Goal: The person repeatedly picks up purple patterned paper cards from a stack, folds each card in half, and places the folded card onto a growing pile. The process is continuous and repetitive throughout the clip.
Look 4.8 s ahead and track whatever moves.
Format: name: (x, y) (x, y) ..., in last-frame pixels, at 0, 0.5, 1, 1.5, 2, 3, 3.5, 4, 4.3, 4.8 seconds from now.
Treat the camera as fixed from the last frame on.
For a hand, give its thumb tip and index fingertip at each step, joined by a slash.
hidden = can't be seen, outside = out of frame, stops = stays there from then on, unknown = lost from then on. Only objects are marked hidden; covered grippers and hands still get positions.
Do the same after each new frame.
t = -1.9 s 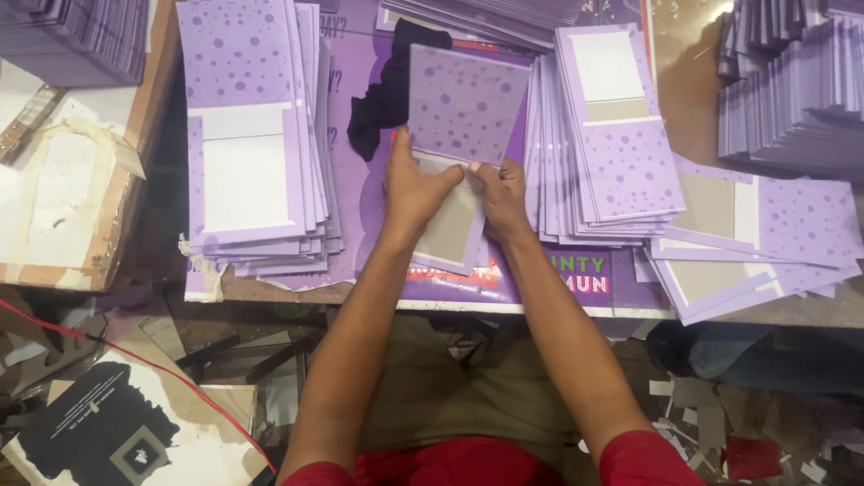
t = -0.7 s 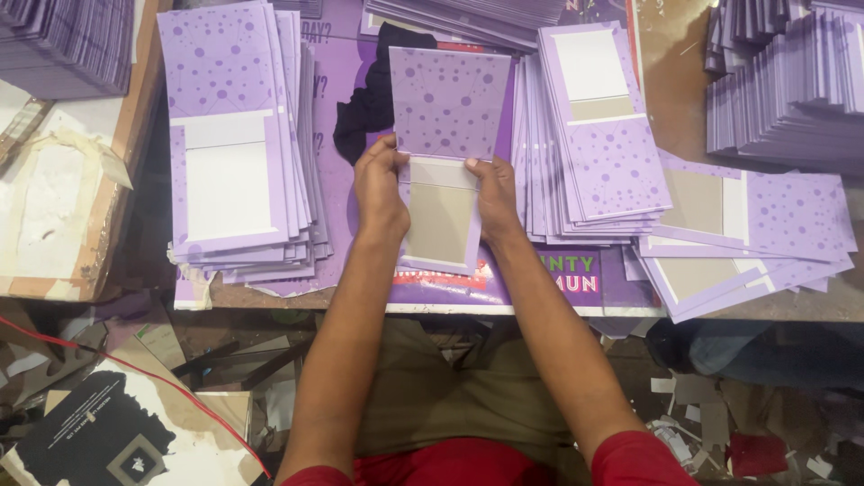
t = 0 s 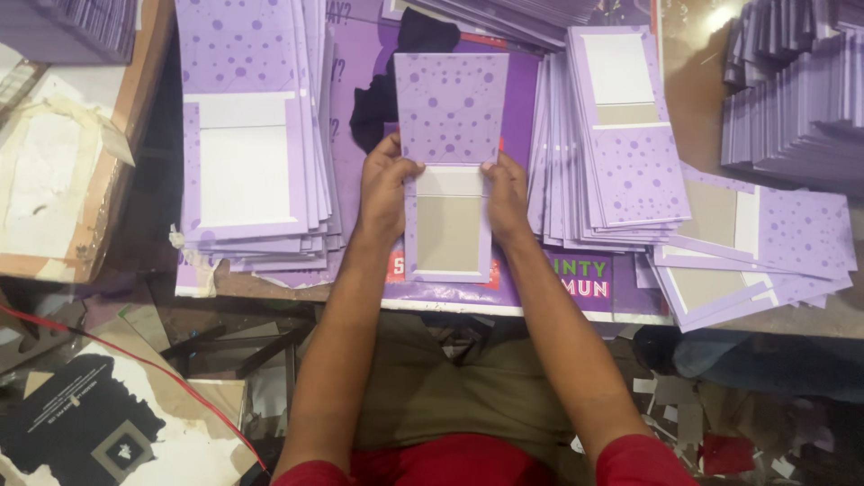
purple dotted card with grey-brown panel: (450, 167) (446, 173) (441, 208) (450, 215) (452, 229) (452, 227) (454, 227) (450, 226) (447, 225) (456, 227)
left hand: (417, 168)/(420, 140) (403, 171)/(407, 142) (422, 168)/(418, 135) (437, 174)/(437, 146) (452, 174)/(452, 161) (447, 173)/(449, 160) (447, 178)/(450, 167) (427, 173)/(435, 148) (425, 171)/(430, 148) (435, 169)/(447, 160)
right hand: (487, 167)/(469, 157) (485, 169)/(467, 162) (468, 178)/(458, 165) (476, 168)/(465, 151) (469, 176)/(462, 164) (489, 173)/(479, 160) (470, 172)/(463, 162) (485, 171)/(471, 153) stops

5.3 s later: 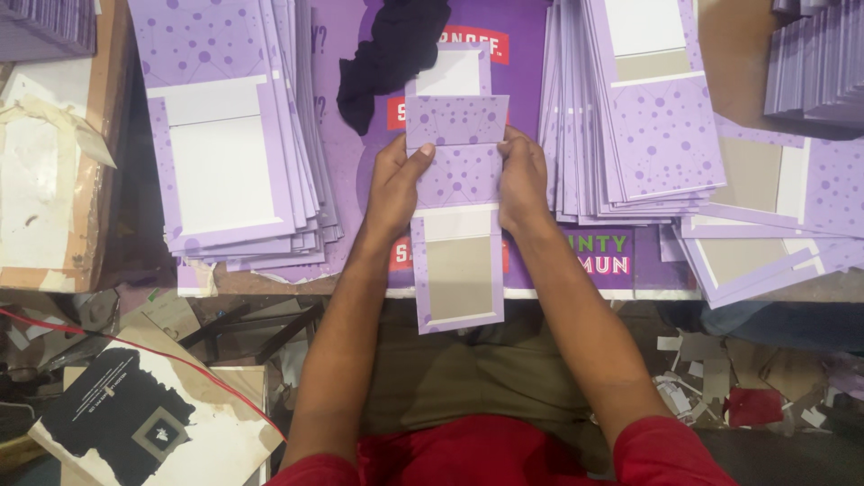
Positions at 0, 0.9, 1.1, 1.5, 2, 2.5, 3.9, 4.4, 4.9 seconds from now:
purple dotted card with grey-brown panel: (456, 209) (454, 205) (450, 206) (450, 209) (448, 211) (449, 207) (189, 108) stops
purple dotted card with white panel: (452, 74) (452, 74) (452, 74) (452, 74) (452, 74) (452, 74) (452, 154) (460, 227) (503, 231)
left hand: (429, 145)/(441, 131) (419, 157)/(427, 119) (416, 155)/(431, 133) (416, 150)/(425, 124) (401, 154)/(420, 130) (399, 152)/(423, 135) (328, 94)/(284, 43) (455, 211)/(386, 160) (457, 224)/(427, 191)
right hand: (505, 142)/(477, 123) (489, 150)/(479, 124) (484, 151)/(474, 134) (484, 144)/(468, 131) (483, 146)/(468, 136) (485, 142)/(472, 134) (404, 218)/(468, 141) (455, 299)/(481, 215) (545, 306)/(544, 275)

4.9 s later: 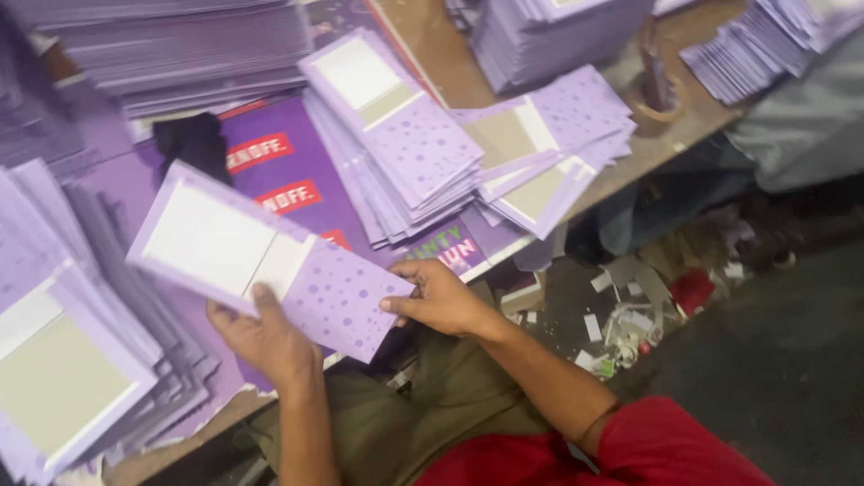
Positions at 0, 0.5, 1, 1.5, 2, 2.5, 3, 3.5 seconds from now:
purple dotted card with white panel: (277, 266) (319, 288) (249, 294) (265, 298) (274, 295) (273, 290) stops
left hand: (272, 285)/(238, 275) (348, 297)/(312, 259) (210, 249)/(201, 230) (241, 248)/(235, 233) (245, 251)/(246, 235) (233, 256)/(227, 237) (230, 264)/(227, 241) (217, 252)/(215, 239)
right hand: (386, 301)/(377, 280) (373, 253)/(367, 234) (259, 239)/(247, 215) (262, 240)/(255, 220) (290, 226)/(272, 225) (295, 219)/(273, 214) (289, 216)/(271, 210) (283, 224)/(275, 200)

